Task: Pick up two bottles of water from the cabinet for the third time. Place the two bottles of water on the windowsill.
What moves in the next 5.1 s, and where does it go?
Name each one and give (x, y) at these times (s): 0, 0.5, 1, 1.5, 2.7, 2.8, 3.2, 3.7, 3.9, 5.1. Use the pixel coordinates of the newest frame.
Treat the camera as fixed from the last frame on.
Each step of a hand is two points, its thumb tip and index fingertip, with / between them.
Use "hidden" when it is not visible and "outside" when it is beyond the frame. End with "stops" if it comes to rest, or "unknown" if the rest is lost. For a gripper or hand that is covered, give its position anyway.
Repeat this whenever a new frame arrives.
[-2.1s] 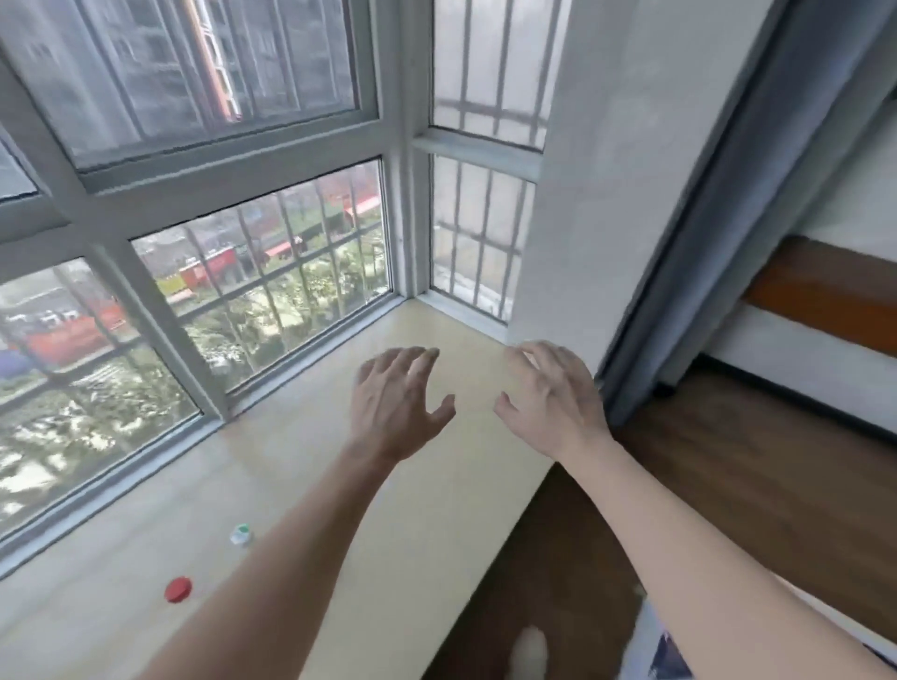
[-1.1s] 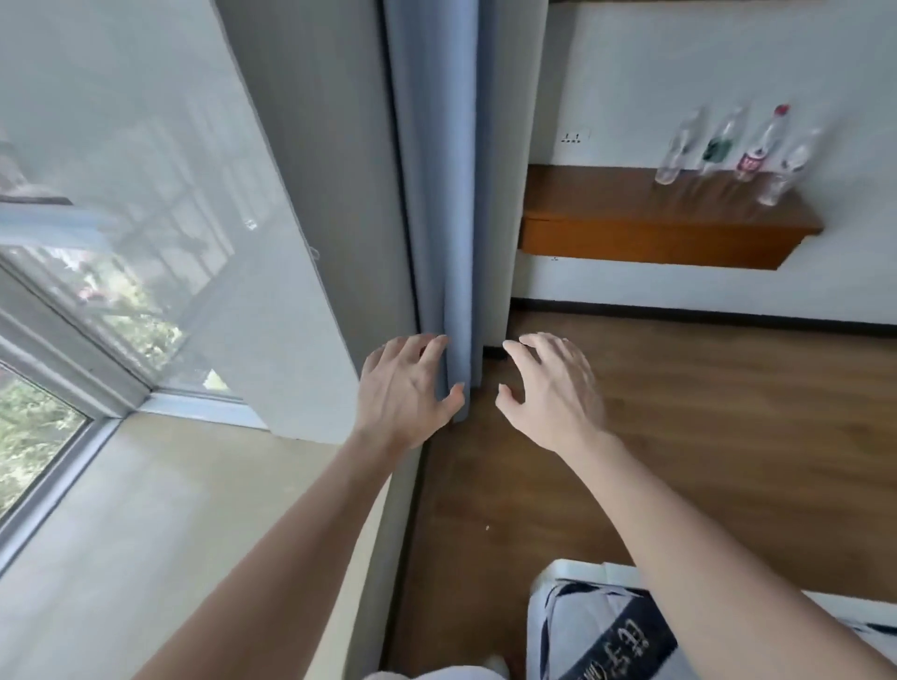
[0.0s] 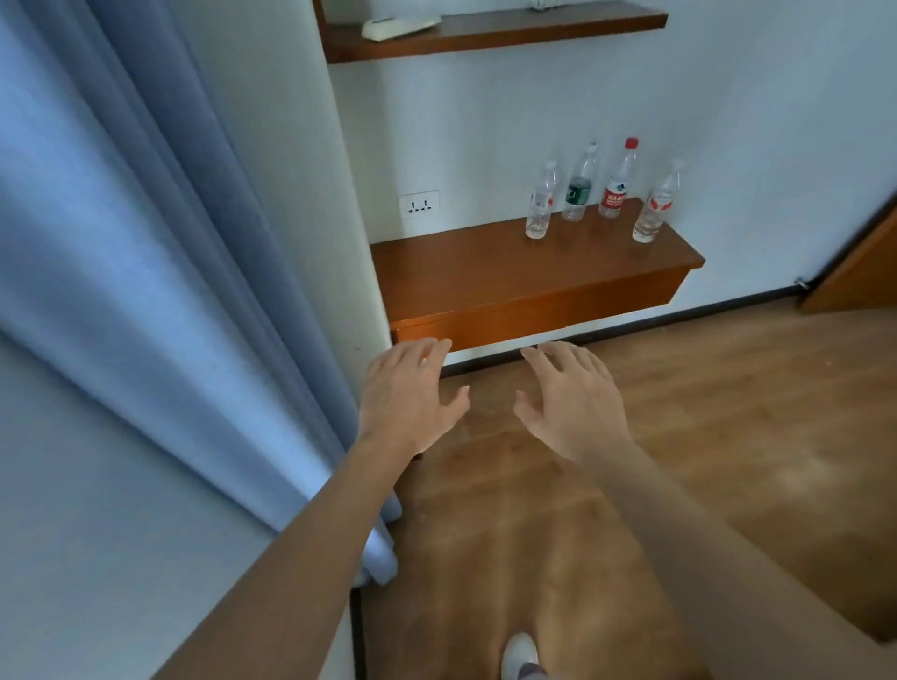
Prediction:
white-capped clear bottle with red and white label: (541, 200) (541, 200) (541, 200) (541, 200) (538, 199) (537, 199) (541, 169) (530, 153) (517, 156) (719, 509)
green-label water bottle: (580, 184) (580, 184) (580, 184) (580, 184) (578, 181) (577, 180) (592, 156) (575, 139) (552, 141) (597, 424)
left hand: (472, 384)/(449, 337) (549, 266)/(531, 238) (582, 211)/(563, 191) (566, 195)/(546, 184) (558, 199)/(535, 191) (556, 198)/(535, 190) (557, 165)/(541, 158) (549, 144)/(525, 139) (537, 144)/(509, 140) (684, 465)/(735, 512)
right hand: (513, 396)/(526, 353) (580, 278)/(591, 250) (618, 216)/(623, 194) (607, 193)/(611, 176) (566, 189)/(576, 177) (566, 183)/(578, 173) (577, 156)/(590, 144) (562, 145)/(569, 131) (542, 149)/(544, 133) (645, 437)/(598, 421)

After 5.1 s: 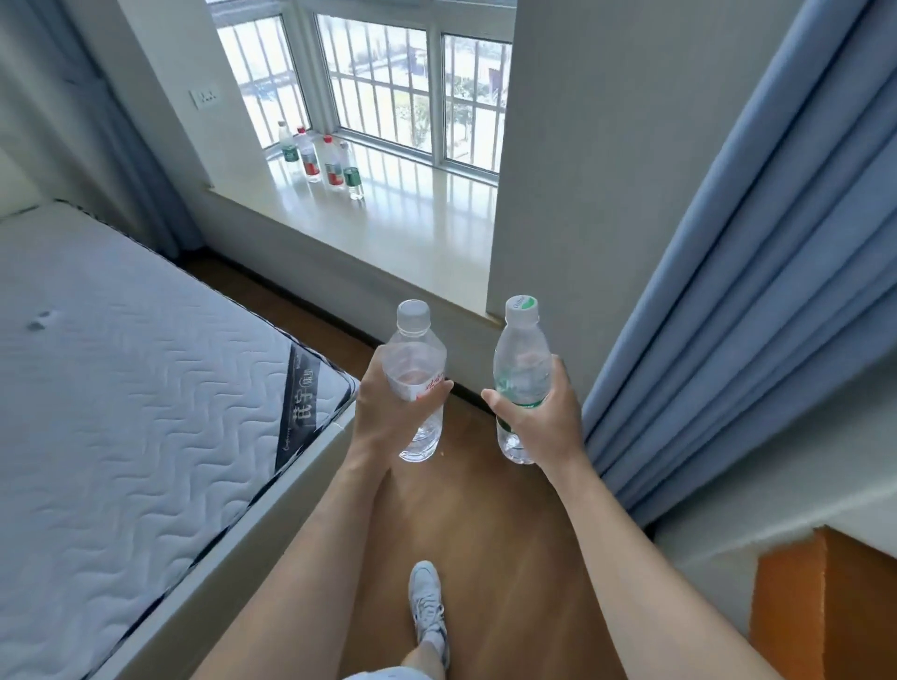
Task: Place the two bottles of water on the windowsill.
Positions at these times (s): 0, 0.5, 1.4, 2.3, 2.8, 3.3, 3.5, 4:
white-capped clear bottle with red and white label: (415, 379) (353, 249) (333, 149) (200, 124) (154, 110) (140, 78) (146, 61) (197, 59)
green-label water bottle: (521, 379) (422, 238) (380, 121) (242, 95) (192, 87) (171, 66) (178, 56) (222, 51)
left hand: (449, 387)/(413, 352) (383, 265)/(351, 239) (352, 158)/(320, 146) (219, 130)/(190, 126) (174, 115)/(147, 113) (158, 84)/(138, 83) (165, 72)/(147, 65) (213, 70)/(208, 70)
right hand: (484, 396)/(522, 375) (404, 266)/(430, 249) (372, 157)/(384, 144) (235, 122)/(245, 113) (189, 114)/(198, 104) (171, 91)/(179, 84) (178, 82)/(187, 74) (222, 76)/(236, 73)

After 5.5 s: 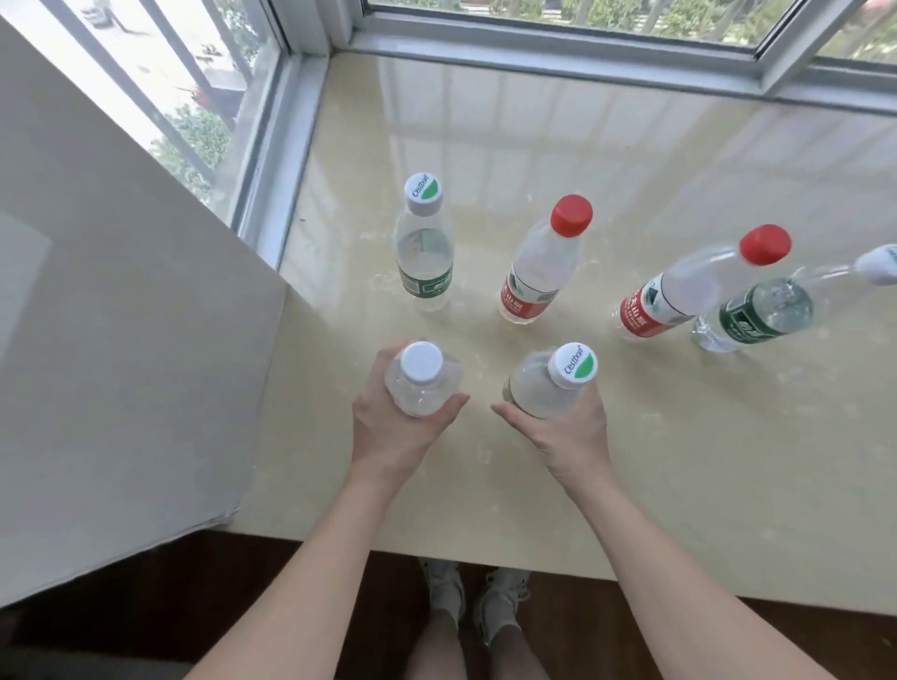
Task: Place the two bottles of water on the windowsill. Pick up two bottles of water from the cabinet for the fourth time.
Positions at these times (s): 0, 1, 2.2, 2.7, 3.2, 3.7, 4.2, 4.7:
green-label water bottle: (548, 383) (539, 399) (539, 399) (539, 399) hidden hidden hidden hidden
left hand: (469, 401)/(421, 352) (403, 447)/(367, 358) unknown
right hand: (494, 410)/(539, 371) (565, 444)/(569, 381) unknown

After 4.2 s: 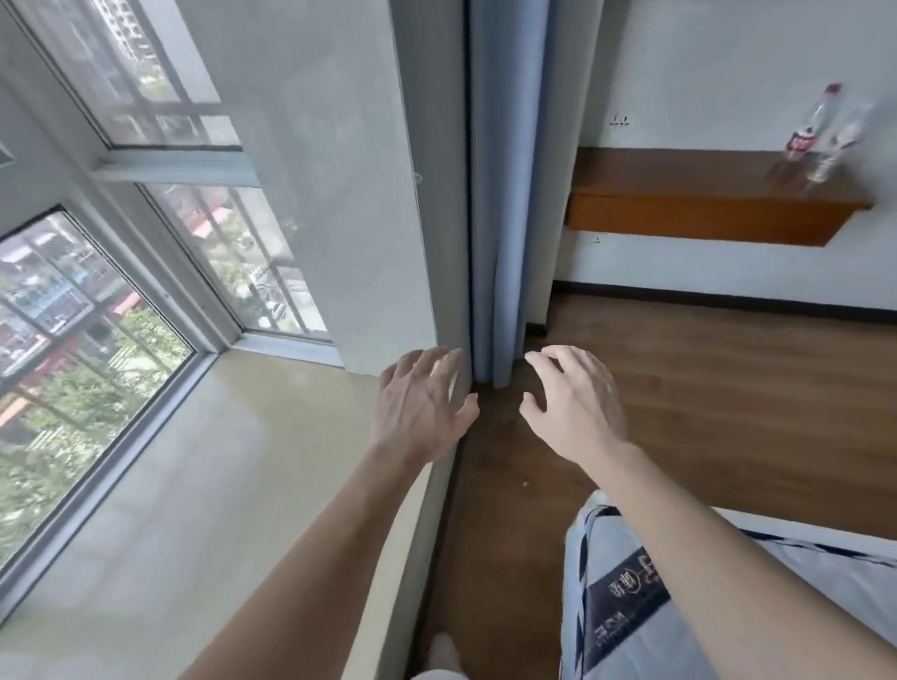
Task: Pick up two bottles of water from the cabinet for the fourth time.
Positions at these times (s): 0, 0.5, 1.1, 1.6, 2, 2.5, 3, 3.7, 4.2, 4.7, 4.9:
red-capped water bottle: (812, 123) (812, 123) (812, 123) (812, 123) (812, 123) (812, 123) (812, 123) (812, 123) (808, 123) (810, 101) (795, 90)
white-capped clear bottle with red and white label: (838, 146) (838, 146) (838, 146) (838, 146) (838, 146) (838, 146) (838, 146) (838, 146) (839, 145) (856, 104) (846, 89)
left hand: (470, 397)/(455, 356) (537, 277)/(527, 254) (584, 197)/(581, 179) (685, 158)/(682, 140) (742, 134)/(737, 120) (789, 115)/(785, 103) (801, 112)/(796, 102) (822, 123)/(798, 113) (826, 125)/(802, 118) (833, 96)/(806, 97) (813, 89)/(794, 81)
right hand: (534, 402)/(538, 370) (579, 290)/(585, 266) (607, 216)/(620, 199) (709, 167)/(724, 152) (776, 149)/(792, 135) (816, 132)/(833, 121) (831, 136)/(847, 129) (826, 141)/(858, 140) (817, 147)/(841, 137) (835, 107)/(863, 91) (826, 89)/(851, 77)

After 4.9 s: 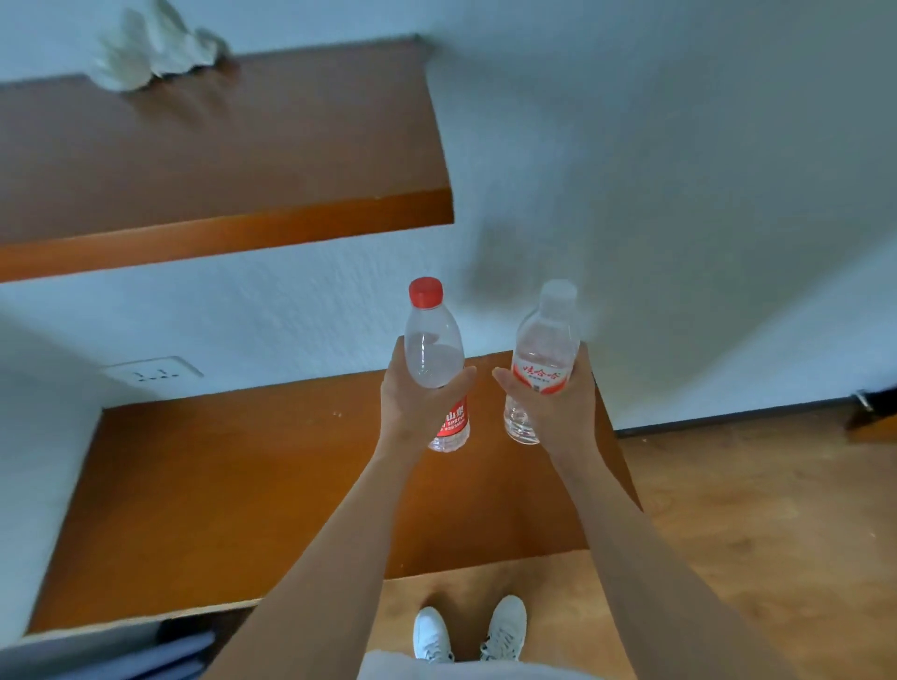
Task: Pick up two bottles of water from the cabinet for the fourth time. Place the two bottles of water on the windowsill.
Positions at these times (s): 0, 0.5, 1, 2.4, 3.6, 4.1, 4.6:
red-capped water bottle: (436, 363) (184, 449) outside hidden hidden hidden hidden
white-capped clear bottle with red and white label: (542, 363) (330, 405) (37, 639) hidden hidden hidden hidden
left hand: (472, 368)/(431, 335) (230, 437)/(165, 415) outside unknown
right hand: (498, 370)/(547, 333) (279, 428)/(320, 370) outside unknown

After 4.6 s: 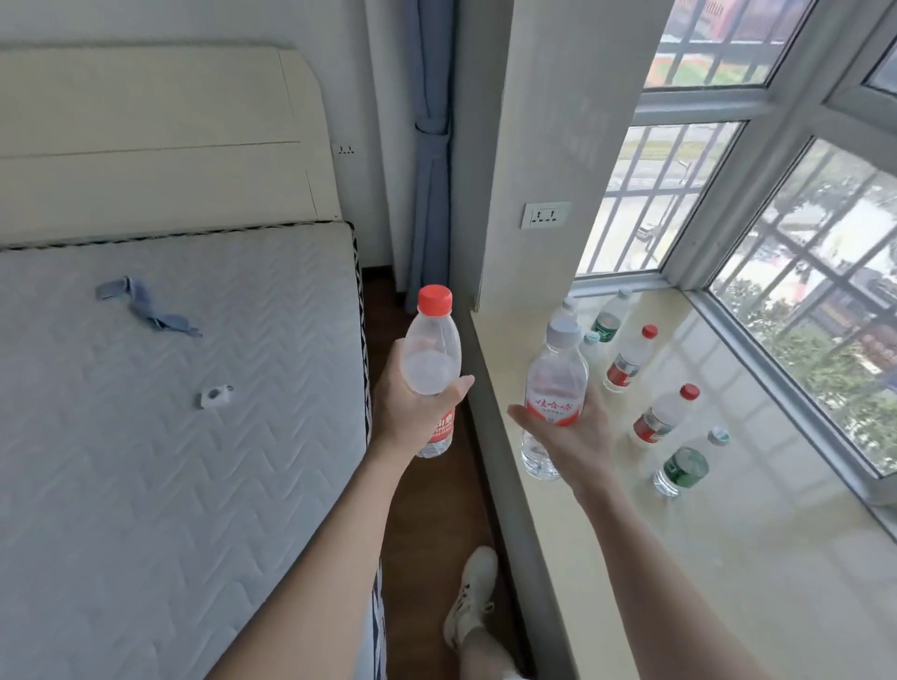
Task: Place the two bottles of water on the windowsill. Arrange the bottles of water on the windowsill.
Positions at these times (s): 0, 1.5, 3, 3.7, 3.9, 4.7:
red-capped water bottle: (432, 369) (657, 312) (627, 408) stops
white-capped clear bottle with red and white label: (554, 395) (702, 396) (650, 465) stops
left hand: (471, 380)/(436, 345) (657, 346)/(666, 316) (620, 430)/(642, 402) (620, 420)/(637, 407) (618, 423)/(637, 409) (611, 429)/(635, 413)
right hand: (512, 409)/(548, 376) (663, 372)/(706, 391) (626, 451)/(675, 476) (632, 459)/(663, 452) (627, 462)/(663, 453) (623, 463)/(658, 459)

